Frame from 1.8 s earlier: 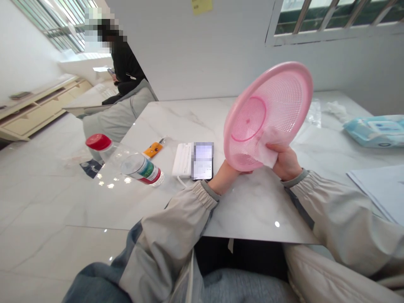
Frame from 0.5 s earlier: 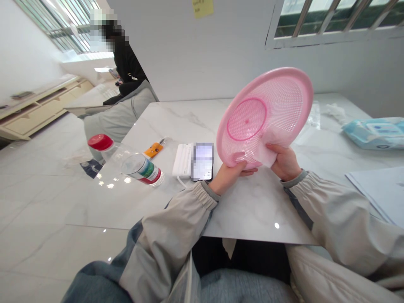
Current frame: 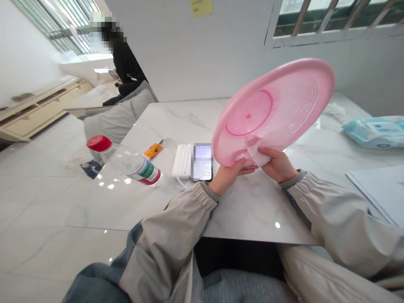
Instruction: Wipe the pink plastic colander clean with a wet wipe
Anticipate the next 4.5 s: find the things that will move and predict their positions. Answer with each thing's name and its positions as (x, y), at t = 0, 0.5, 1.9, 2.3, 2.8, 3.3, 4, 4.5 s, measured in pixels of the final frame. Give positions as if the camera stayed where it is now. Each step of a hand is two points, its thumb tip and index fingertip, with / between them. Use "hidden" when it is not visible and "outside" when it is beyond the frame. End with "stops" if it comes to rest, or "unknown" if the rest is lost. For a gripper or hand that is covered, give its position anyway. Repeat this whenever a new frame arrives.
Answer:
pink plastic colander: (268, 113) (251, 111) (259, 114) (260, 115) (256, 115) (261, 115) (259, 117) (261, 114)
white wet wipe: (259, 151) (261, 147) hidden (262, 154) (262, 157) (262, 157) (292, 142) (264, 151)

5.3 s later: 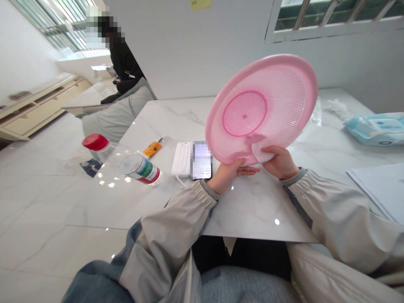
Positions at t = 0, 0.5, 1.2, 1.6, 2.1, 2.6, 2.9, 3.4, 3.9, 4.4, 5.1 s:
pink plastic colander: (259, 110) (261, 109) (263, 109) (266, 108) (266, 108) (267, 108) (266, 107) (267, 107) (266, 108) (269, 109) (273, 108)
left hand: (247, 158)/(252, 156) (249, 157)/(252, 156) (248, 157)/(251, 154) (248, 156)/(249, 153) (247, 156)/(245, 150) (249, 158)/(249, 156) (256, 160)/(255, 155) (252, 158)/(250, 155) (248, 156)/(247, 152) (242, 148)/(242, 151) (244, 150)/(247, 148)
right hand: (261, 148)/(258, 137) (261, 148)/(258, 138) (261, 149)/(260, 139) (261, 148)/(259, 138) (261, 149)/(259, 137) (262, 148)/(258, 134) (261, 149)/(251, 142) (261, 149)/(255, 141) (261, 148)/(257, 138) (264, 145)/(264, 135) (260, 146)/(262, 140)

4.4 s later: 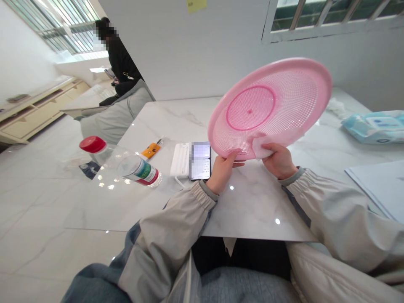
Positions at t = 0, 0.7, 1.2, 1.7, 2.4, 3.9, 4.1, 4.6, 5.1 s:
pink plastic colander: (266, 109) (270, 108) (273, 106) (272, 101) (269, 99) (273, 102) (264, 106) (250, 110) (255, 106)
white wet wipe: (262, 146) (261, 147) (266, 143) (265, 144) (262, 147) (272, 144) (271, 144) (264, 145) (263, 147)
left hand: (240, 149)/(240, 151) (242, 150)/(245, 149) (228, 141)/(232, 149) (242, 146)/(243, 155) (251, 153)/(255, 165) (240, 146)/(240, 157) (248, 152)/(245, 163) (262, 168)/(255, 173) (259, 168)/(255, 170)
right hand: (262, 144)/(262, 135) (259, 145)/(260, 140) (265, 142)/(271, 135) (263, 138)/(265, 135) (258, 144)/(258, 140) (271, 139)/(276, 132) (269, 139)/(272, 133) (259, 144)/(254, 143) (260, 145)/(257, 140)

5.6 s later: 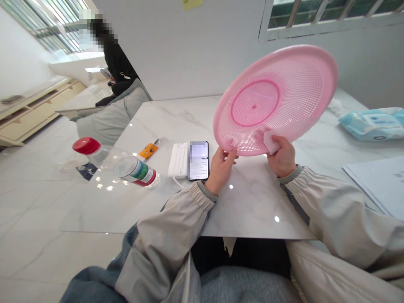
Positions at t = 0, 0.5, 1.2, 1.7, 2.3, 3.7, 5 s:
pink plastic colander: (271, 101) (268, 105) (264, 106) (265, 104) (263, 114) (262, 108) (259, 115)
left hand: (237, 147)/(235, 144) (237, 145)/(237, 151) (245, 154)/(244, 154) (243, 151)/(243, 151) (228, 145)/(231, 141) (229, 144)/(231, 141) (222, 141)/(221, 134)
right hand: (271, 136)/(275, 131) (269, 136)/(272, 133) (262, 141)/(262, 136) (261, 143)/(263, 137) (264, 140)/(269, 137) (260, 142)/(264, 138) (263, 139)/(268, 135)

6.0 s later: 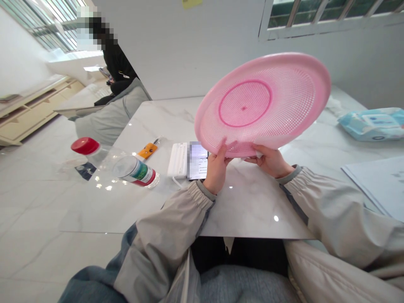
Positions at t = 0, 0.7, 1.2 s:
pink plastic colander: (259, 105) (258, 100) (251, 104)
left hand: (226, 143)/(227, 135) (235, 146)/(236, 144) (237, 152)/(235, 143)
right hand: (250, 145)/(249, 142) (247, 151)/(240, 149) (253, 143)/(249, 144)

